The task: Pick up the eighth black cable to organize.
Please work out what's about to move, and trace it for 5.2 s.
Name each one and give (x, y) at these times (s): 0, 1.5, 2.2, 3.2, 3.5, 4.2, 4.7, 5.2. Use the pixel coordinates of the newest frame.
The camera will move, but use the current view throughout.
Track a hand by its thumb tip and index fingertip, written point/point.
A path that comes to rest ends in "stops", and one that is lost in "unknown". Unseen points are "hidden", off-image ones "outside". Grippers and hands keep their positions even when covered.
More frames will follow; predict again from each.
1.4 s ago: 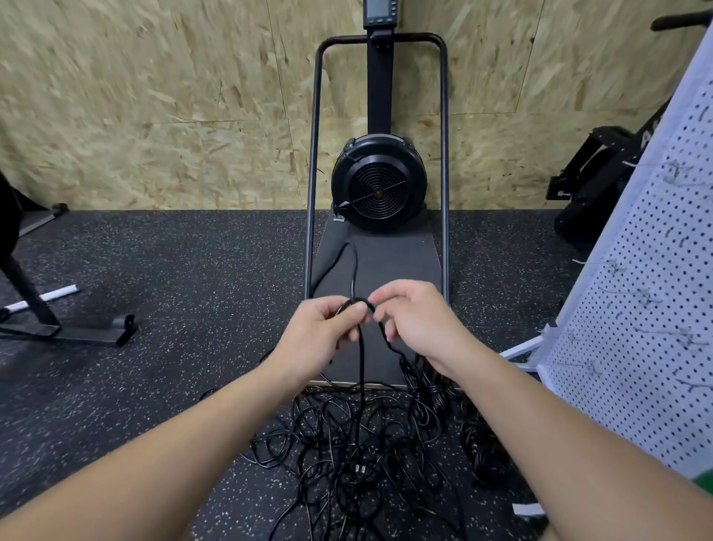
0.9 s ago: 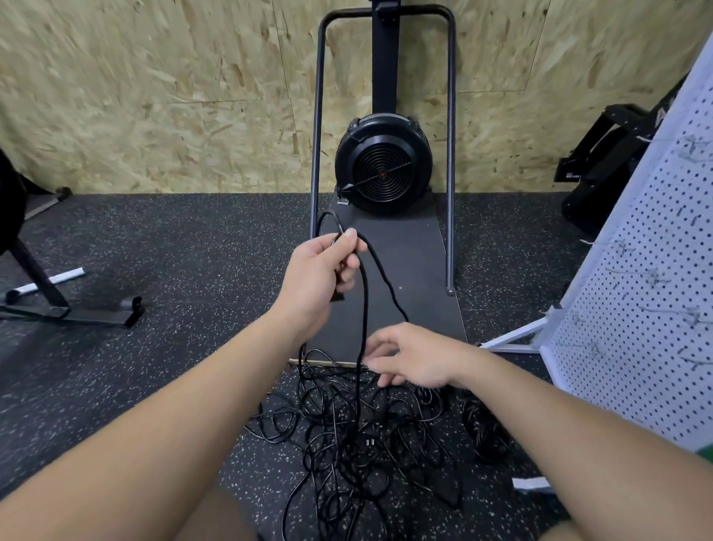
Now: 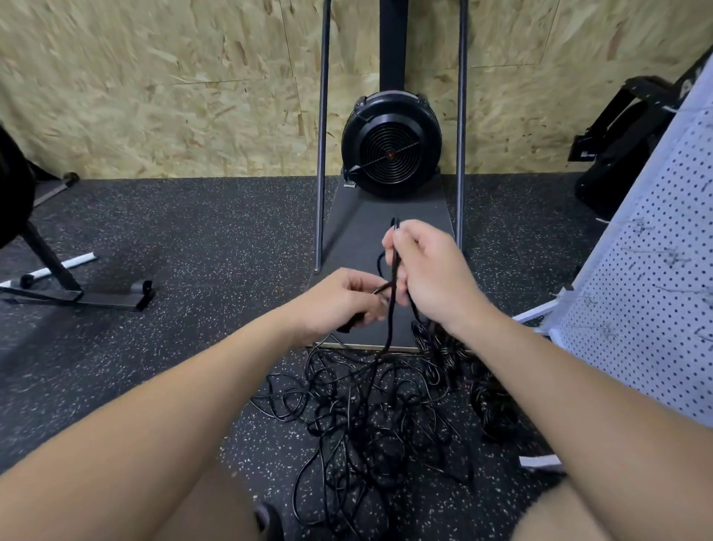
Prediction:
black power cable: (393, 284) (390, 292) (383, 283) (406, 285) (406, 290) (383, 287) (400, 290) (411, 290)
left hand: (381, 309)/(394, 311) (360, 276)/(376, 268) (380, 257)/(381, 273) (384, 302)/(396, 294) (410, 310)/(409, 309) (369, 223)/(378, 243) (363, 264)/(372, 266) (401, 287)/(397, 303)
right hand: (401, 233)/(387, 252) (390, 263)/(379, 281) (417, 275)/(400, 266) (413, 214)/(402, 226) (419, 212)/(409, 220) (389, 365)/(378, 360) (402, 249)/(385, 260) (409, 243)/(403, 257)

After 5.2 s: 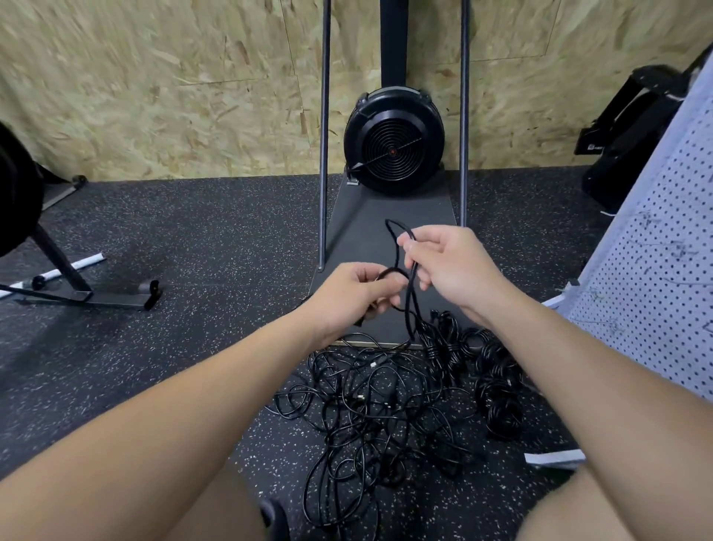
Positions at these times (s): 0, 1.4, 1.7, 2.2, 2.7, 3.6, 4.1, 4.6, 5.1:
black power cable: (410, 286) (348, 221) (391, 261) (387, 270) (387, 275) (311, 283) (361, 277) (348, 269) (366, 268)
left hand: (401, 283)/(397, 299) (314, 224)/(327, 239) (373, 260)/(386, 278) (375, 288)/(398, 290) (397, 286)/(404, 314) (308, 232)/(316, 245) (368, 249)/(385, 298) (351, 253)/(372, 267) (352, 244)/(381, 289)
right hand: (408, 238)/(402, 252) (376, 227)/(380, 250) (401, 199)/(398, 219) (396, 203)/(386, 223) (399, 204)/(398, 240) (361, 302)/(363, 306) (362, 277)/(380, 279) (378, 321)/(374, 317) (387, 231)/(383, 246)

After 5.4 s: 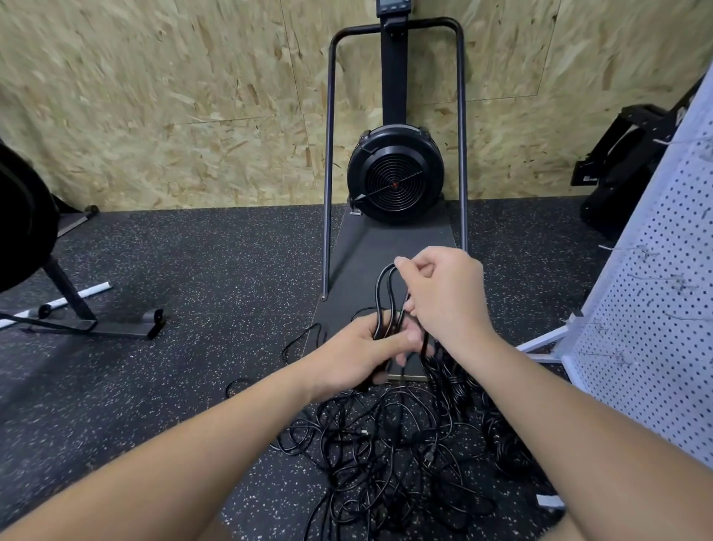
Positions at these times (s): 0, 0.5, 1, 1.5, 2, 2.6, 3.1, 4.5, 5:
black power cable: (388, 318) (395, 323) (405, 329) (401, 319) (397, 318) (392, 314) (336, 287) (356, 296) (387, 312)
left hand: (415, 331)/(413, 346) (418, 341)/(399, 366) (419, 345)/(431, 345) (422, 325)/(411, 332) (411, 322)/(423, 344) (407, 315)/(409, 341) (344, 261)/(348, 280) (374, 292)/(365, 309) (424, 331)/(411, 341)
right hand: (403, 255)/(409, 281) (412, 268)/(402, 258) (401, 260)/(424, 260) (409, 257)/(434, 259) (404, 256)/(424, 263) (408, 242)/(416, 262) (362, 415)/(354, 394) (405, 320)/(410, 330) (406, 257)/(415, 275)

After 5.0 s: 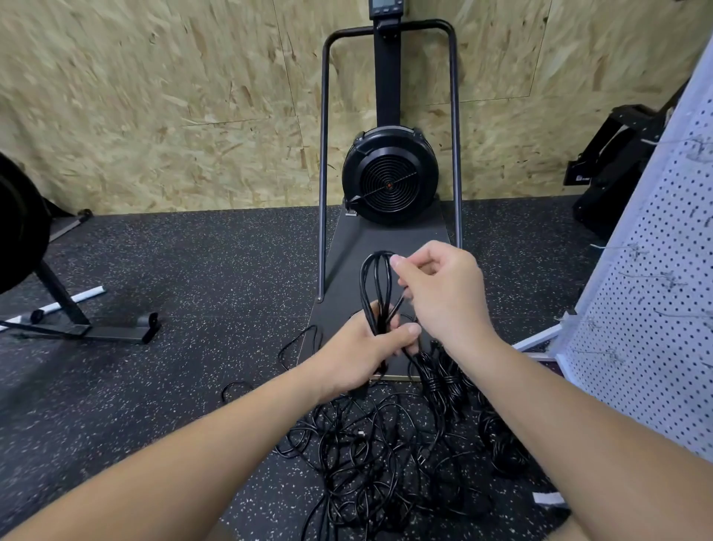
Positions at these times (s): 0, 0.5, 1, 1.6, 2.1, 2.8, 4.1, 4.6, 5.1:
black power cable: (381, 312) (389, 319) (396, 319) (396, 315) (374, 295) (320, 275) (342, 294) (374, 305) (395, 313)
left hand: (418, 331)/(405, 342) (416, 332)/(399, 359) (397, 330)/(413, 315) (415, 323)/(429, 338) (383, 298)/(394, 314) (330, 269)/(343, 278) (383, 302)/(362, 306) (403, 320)/(399, 326) (410, 341)/(404, 340)
right hand: (400, 257)/(408, 276) (401, 268)/(391, 263) (405, 248)/(420, 257) (408, 246)/(428, 259) (415, 277)/(404, 277) (395, 333)/(399, 341) (406, 304)/(403, 315) (402, 267)/(402, 292) (403, 291)/(411, 296)

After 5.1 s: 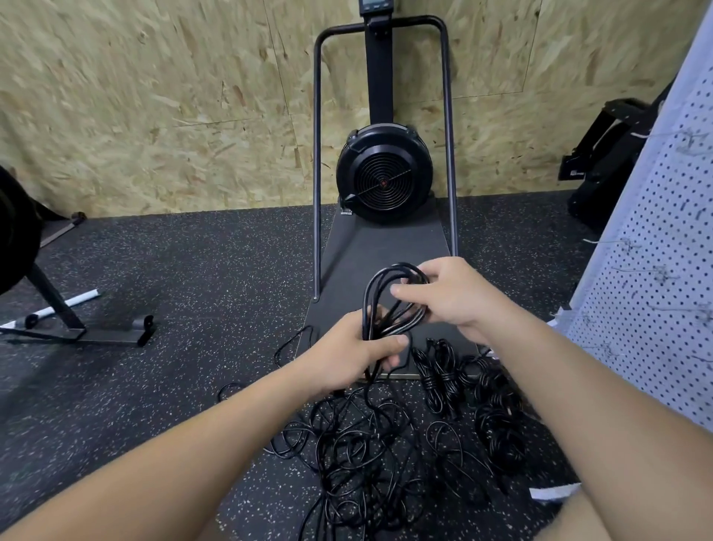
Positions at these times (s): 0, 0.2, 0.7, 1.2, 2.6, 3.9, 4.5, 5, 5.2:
black power cable: (385, 312) (385, 311) (391, 326) (371, 304) (349, 295) (381, 304) (387, 314) (393, 316) (396, 311)
left hand: (401, 340)/(395, 339) (403, 333)/(399, 308) (407, 340)/(426, 341) (388, 314)/(391, 331) (382, 299)/(381, 311) (408, 319)/(399, 348) (409, 337)/(395, 352) (407, 325)/(405, 316) (412, 324)/(410, 324)
right hand: (393, 290)/(402, 294) (399, 285)/(394, 289) (380, 248)/(409, 271) (387, 243)/(380, 262) (361, 291)/(390, 314) (388, 258)/(401, 259) (395, 280)/(388, 280) (395, 255)/(410, 268) (397, 232)/(431, 255)

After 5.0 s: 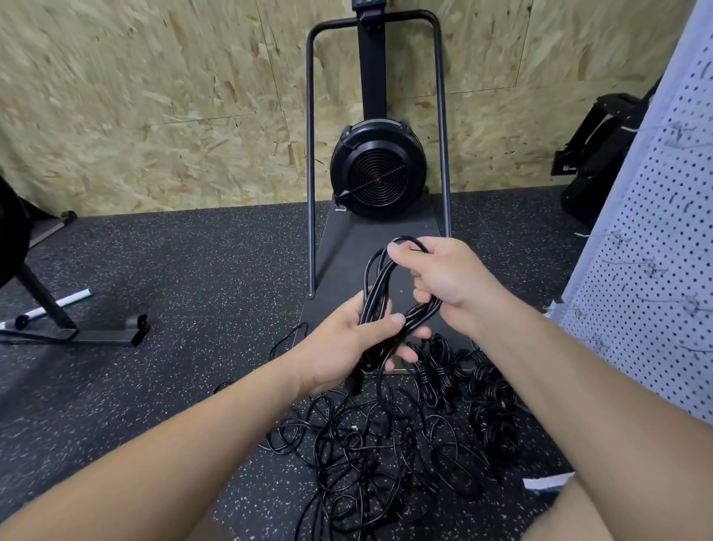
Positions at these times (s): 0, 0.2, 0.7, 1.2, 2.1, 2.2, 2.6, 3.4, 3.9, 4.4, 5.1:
black power cable: (388, 310) (390, 306) (387, 313) (389, 310) (384, 303) (383, 305) (329, 268) (352, 289) (328, 285) (374, 303) (383, 306)
left hand: (401, 319)/(399, 310) (406, 318)/(405, 319) (401, 299)/(405, 308) (411, 323)/(408, 310) (392, 302)/(402, 328) (397, 306)/(409, 337) (341, 262)/(349, 280) (376, 279)/(376, 313) (368, 318)/(350, 300) (412, 345)/(397, 344) (401, 335)/(396, 344)
right hand: (388, 250)/(404, 262) (390, 226)/(424, 249) (389, 251)/(405, 258) (392, 236)/(413, 249) (394, 220)/(391, 254) (392, 222)/(388, 256) (379, 275)/(364, 314) (354, 298)/(397, 311) (384, 267)/(393, 291) (375, 249)/(389, 267) (389, 254)/(386, 256)

